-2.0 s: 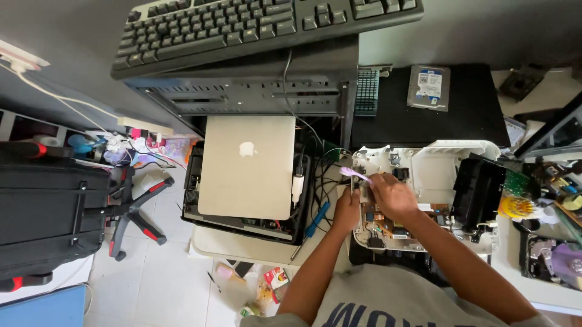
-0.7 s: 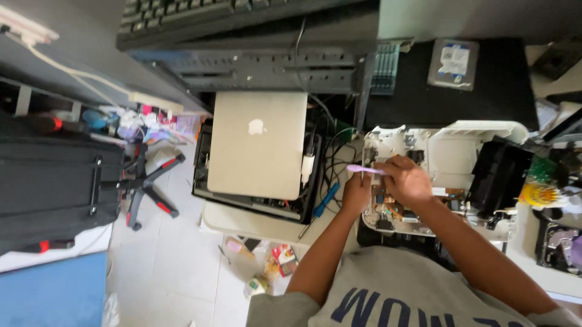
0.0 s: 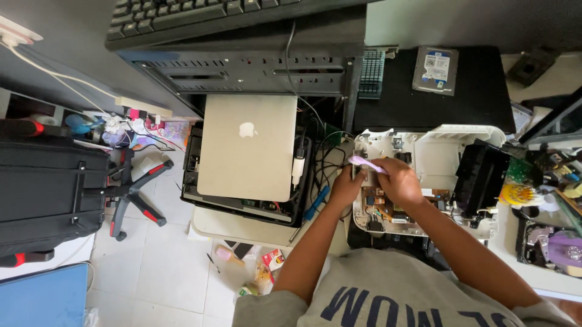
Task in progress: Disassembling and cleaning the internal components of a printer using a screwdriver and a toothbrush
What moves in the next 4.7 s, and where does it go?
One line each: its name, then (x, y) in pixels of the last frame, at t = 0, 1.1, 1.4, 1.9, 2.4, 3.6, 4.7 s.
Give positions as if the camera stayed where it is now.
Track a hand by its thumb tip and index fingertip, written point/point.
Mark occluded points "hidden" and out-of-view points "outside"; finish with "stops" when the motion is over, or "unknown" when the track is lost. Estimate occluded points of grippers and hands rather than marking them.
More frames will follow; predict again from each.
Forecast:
purple toothbrush: (368, 164) (370, 164) (366, 168) (362, 177) (366, 175) (418, 218) (450, 221)
left hand: (365, 170)/(358, 170) (368, 162)/(361, 163) (367, 170)/(356, 159) (365, 172)/(357, 163) (365, 172)/(357, 160) (385, 197)/(359, 180) (384, 197)/(359, 181)
right hand: (375, 171)/(369, 162) (377, 171)/(371, 162) (375, 173)/(370, 167) (376, 176)/(367, 170) (379, 175)/(369, 168) (436, 248)/(423, 230) (472, 247)/(463, 232)

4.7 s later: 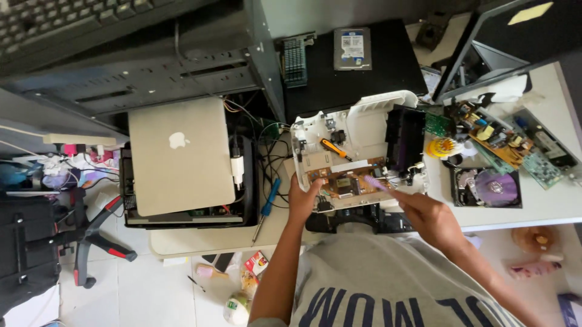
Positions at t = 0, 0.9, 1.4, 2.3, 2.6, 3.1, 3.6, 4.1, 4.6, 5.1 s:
purple toothbrush: (382, 187) (357, 178) (352, 180) (384, 175) (385, 172) (348, 184) (347, 188) (373, 163) (400, 165) (387, 171)
right hand: (404, 206)/(394, 194) (384, 192)/(370, 185) (381, 187)/(372, 185) (413, 184)/(404, 180) (412, 184)/(401, 171) (370, 195)/(358, 177) (366, 197)/(358, 188) (386, 176)/(380, 164) (403, 178)/(401, 171) (396, 184)/(389, 174)

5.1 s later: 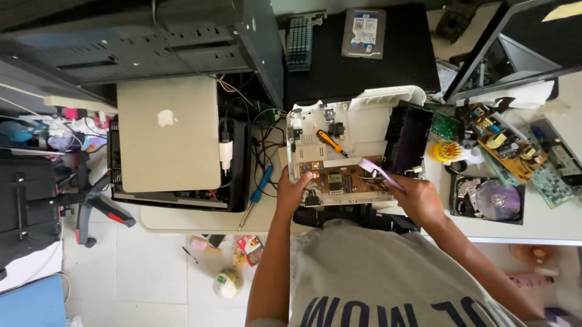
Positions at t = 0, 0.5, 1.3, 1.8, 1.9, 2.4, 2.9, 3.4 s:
purple toothbrush: (382, 174) (360, 176) (345, 187) (362, 188) (364, 185) (390, 165) (337, 182) (344, 178)
open white printer chassis: (356, 150) (356, 149) (355, 149) (355, 149) (355, 150) (345, 154) (345, 154) (347, 146)
left hand: (312, 173)/(295, 164) (311, 172)/(296, 163) (312, 173)/(296, 164) (313, 173)/(296, 162) (312, 173)/(289, 160) (260, 266)/(265, 231) (289, 203)/(287, 180) (309, 185)/(300, 158)
right hand: (390, 188)/(384, 176) (377, 187)/(379, 183) (373, 179)/(367, 179) (383, 185)/(374, 178) (384, 185)/(375, 177) (384, 174)/(390, 149) (344, 203)/(345, 177) (344, 200)/(349, 184)

